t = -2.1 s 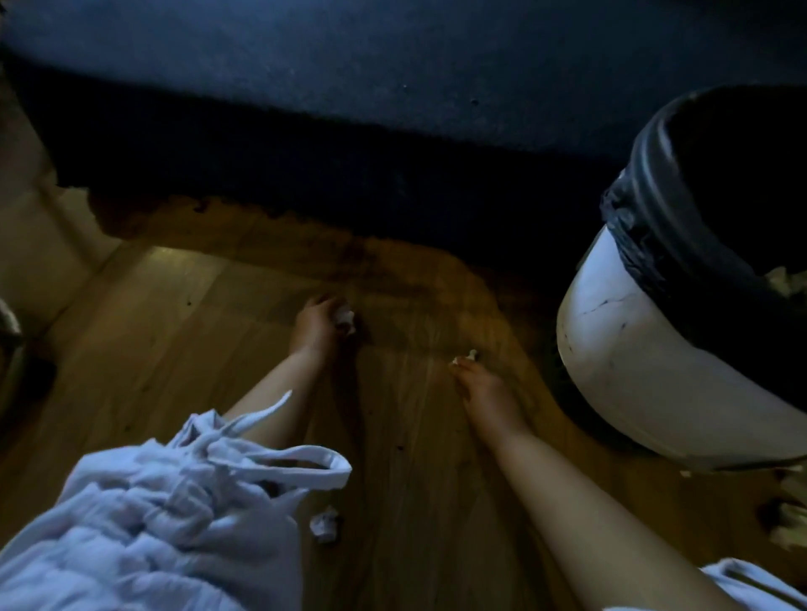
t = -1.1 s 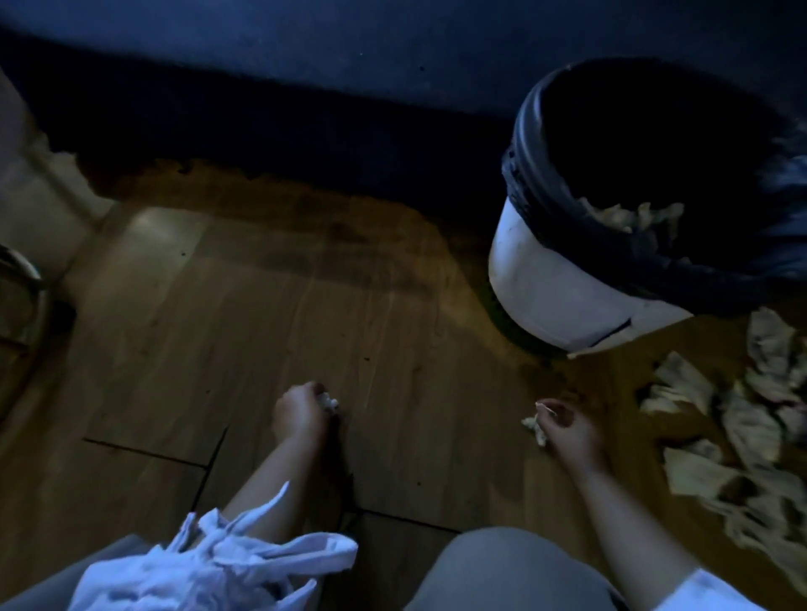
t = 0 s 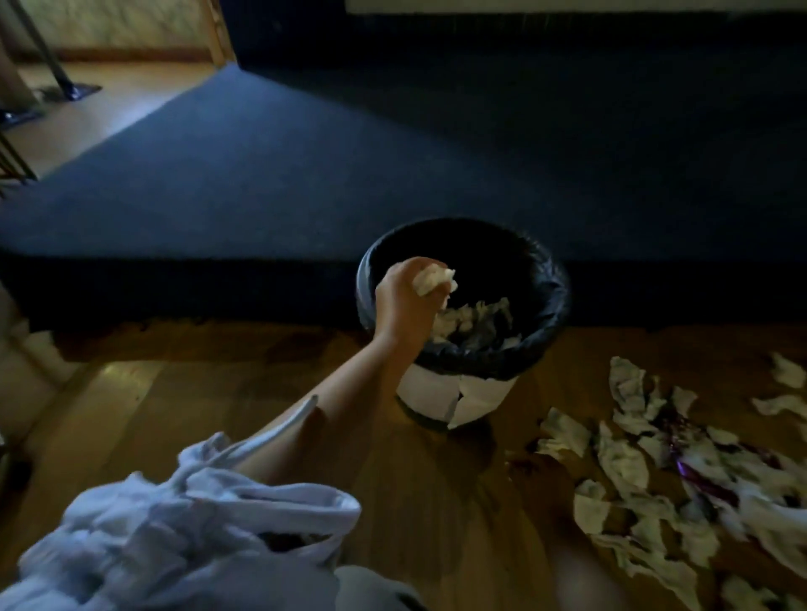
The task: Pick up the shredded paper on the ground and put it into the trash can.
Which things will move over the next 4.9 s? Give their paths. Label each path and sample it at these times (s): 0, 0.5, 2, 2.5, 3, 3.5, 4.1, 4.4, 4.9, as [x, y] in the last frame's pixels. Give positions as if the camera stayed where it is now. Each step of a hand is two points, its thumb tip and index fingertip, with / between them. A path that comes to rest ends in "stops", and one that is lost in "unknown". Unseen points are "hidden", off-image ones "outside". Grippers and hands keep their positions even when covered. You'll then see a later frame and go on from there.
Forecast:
tiny paper scrap: [499, 414] [565, 313] hidden hidden hidden hidden hidden hidden hidden
torn white tissue: [562, 433] [562, 433] hidden [637, 502] [643, 511] [671, 510] [569, 329] [460, 274] hidden
bunch of crumpled tissue: [590, 506] [590, 506] hidden hidden outside [739, 553] [634, 336] [512, 261] [475, 325]
left hand: [451, 280]/[444, 265] [461, 306]/[457, 280] unknown

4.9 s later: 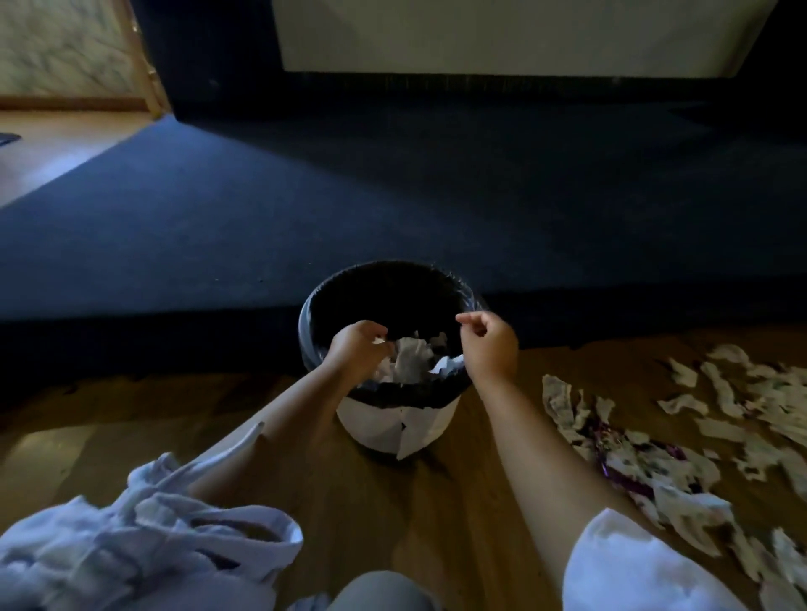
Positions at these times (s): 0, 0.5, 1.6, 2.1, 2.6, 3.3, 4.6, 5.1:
white tissue scraps: hidden hidden outside outside outside [458, 449] hidden hidden
large crumpled tissue: hidden hidden outside outside outside [551, 477] hidden hidden
left hand: [394, 343]/[386, 330] [425, 379]/[430, 360] outside outside outside [459, 464]/[453, 449] [461, 489]/[469, 485] outside
right hand: [467, 321]/[456, 317] [470, 378]/[482, 355] outside outside outside [564, 488]/[567, 469] [515, 469]/[499, 455] outside

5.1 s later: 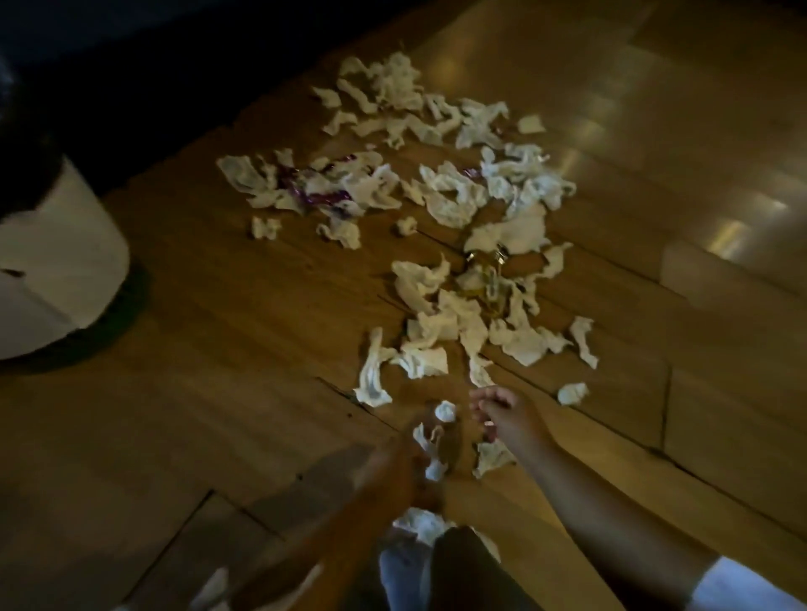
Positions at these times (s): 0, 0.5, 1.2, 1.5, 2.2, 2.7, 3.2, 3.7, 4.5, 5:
bunch of torn tissue: [422, 362] [422, 362] [422, 362] [422, 362] [422, 362] [422, 362] [432, 366] [445, 360] [365, 338] outside
crumpled white tissue: [422, 524] [422, 524] [422, 524] [449, 454] [506, 446] [506, 403] [525, 386] [535, 376] [426, 342] outside
left hand: [423, 465]/[426, 464] [430, 477]/[429, 465] [414, 398]/[416, 387] [412, 393]/[402, 370] [443, 439]/[408, 379] [434, 425]/[418, 350] [418, 369]/[415, 368] [446, 375]/[447, 322] [362, 340]/[354, 331] outside
right hand: [481, 401]/[469, 399] [478, 518]/[475, 489] [484, 483]/[478, 473] [423, 480]/[421, 455] [484, 444]/[487, 421] [495, 390]/[494, 347] [516, 385]/[521, 357] [502, 387]/[521, 365] [421, 348]/[428, 352] outside

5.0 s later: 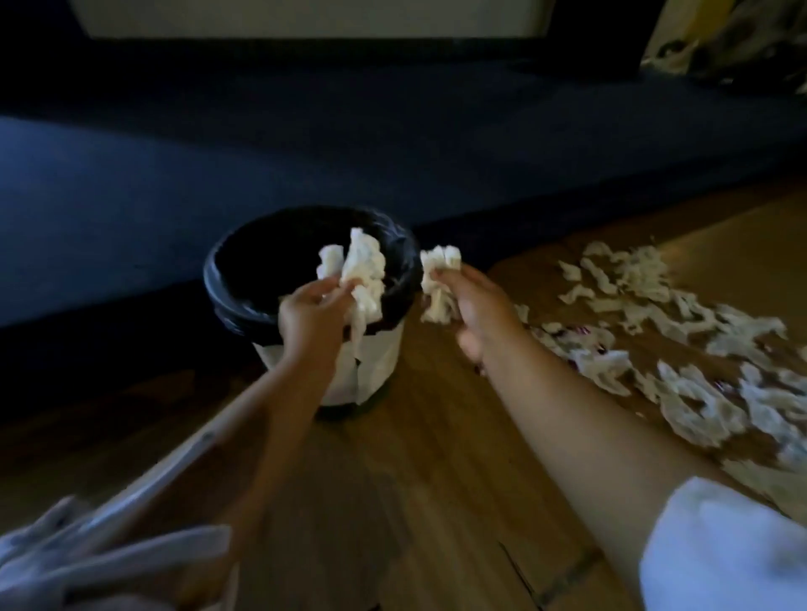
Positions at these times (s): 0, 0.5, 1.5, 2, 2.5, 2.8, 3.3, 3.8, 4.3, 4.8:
bunch of white tissue scraps: [701, 577] [701, 577] [701, 577] [701, 577] [701, 577] [705, 578] [699, 602] [647, 500] [625, 502] [569, 451]
yellow foil wrapper with tissue: [743, 537] [743, 537] [743, 537] [743, 537] [743, 537] [743, 537] [743, 537] [743, 537] [731, 502] [639, 479]
left hand: [350, 280]/[344, 275] [319, 260]/[304, 252] outside outside outside/[682, 605] [705, 596]/[689, 579] outside/[698, 608] [657, 502]/[643, 479] [630, 517]/[620, 496] [578, 460]/[563, 442]
right hand: [426, 275]/[427, 267] [366, 249]/[370, 250] outside outside outside outside outside [790, 593]/[802, 574] [709, 530]/[726, 516] [644, 475]/[641, 467]

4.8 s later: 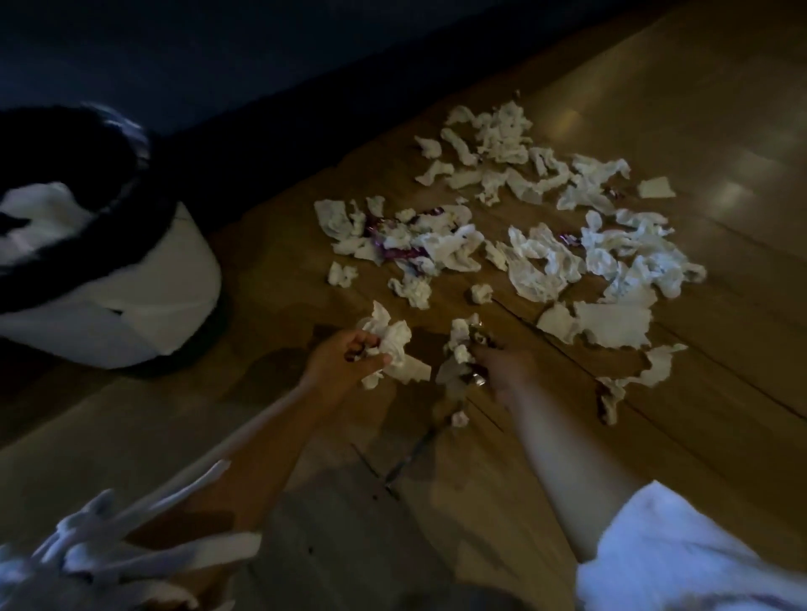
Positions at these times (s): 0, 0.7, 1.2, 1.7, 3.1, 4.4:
bunch of white tissue scraps: [391, 346] [9, 181] outside hidden hidden hidden
yellow foil wrapper with tissue: [467, 353] [114, 113] outside [61, 183] stops
wide white tissue sheet: [608, 321] [608, 321] [608, 321] [608, 321] [608, 321] [557, 297]
left hand: [390, 355]/[382, 339] outside outside outside [484, 404]/[485, 398] [451, 295]/[450, 294]
right hand: [468, 349]/[472, 340] [114, 131]/[106, 116] outside [44, 136]/[48, 143] [606, 396]/[628, 382] [532, 302]/[517, 314]

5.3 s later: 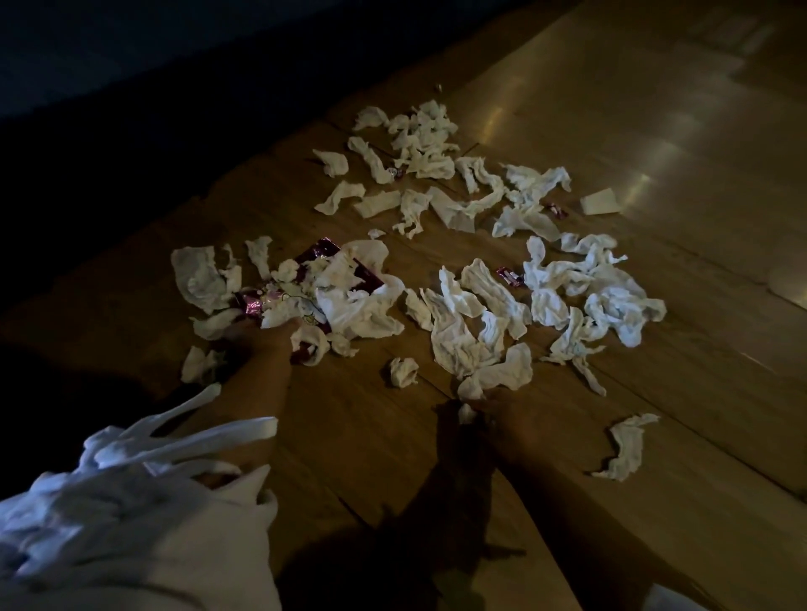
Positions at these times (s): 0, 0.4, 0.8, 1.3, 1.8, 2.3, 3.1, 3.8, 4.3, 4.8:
purple Kis mint packet with tissue: [305, 290] [305, 289] [285, 334] outside hidden hidden hidden hidden hidden hidden
wide white tissue sheet: [492, 379] [490, 380] [448, 371] [113, 371] hidden hidden hidden hidden hidden hidden
curled tissue strip: [627, 446] [627, 446] [627, 446] [627, 446] [627, 446] [627, 446] [627, 446] [627, 446] [608, 437] [548, 459]
small bunch of paper scraps: hidden hidden hidden hidden hidden hidden hidden [412, 406] [416, 418] [420, 431]

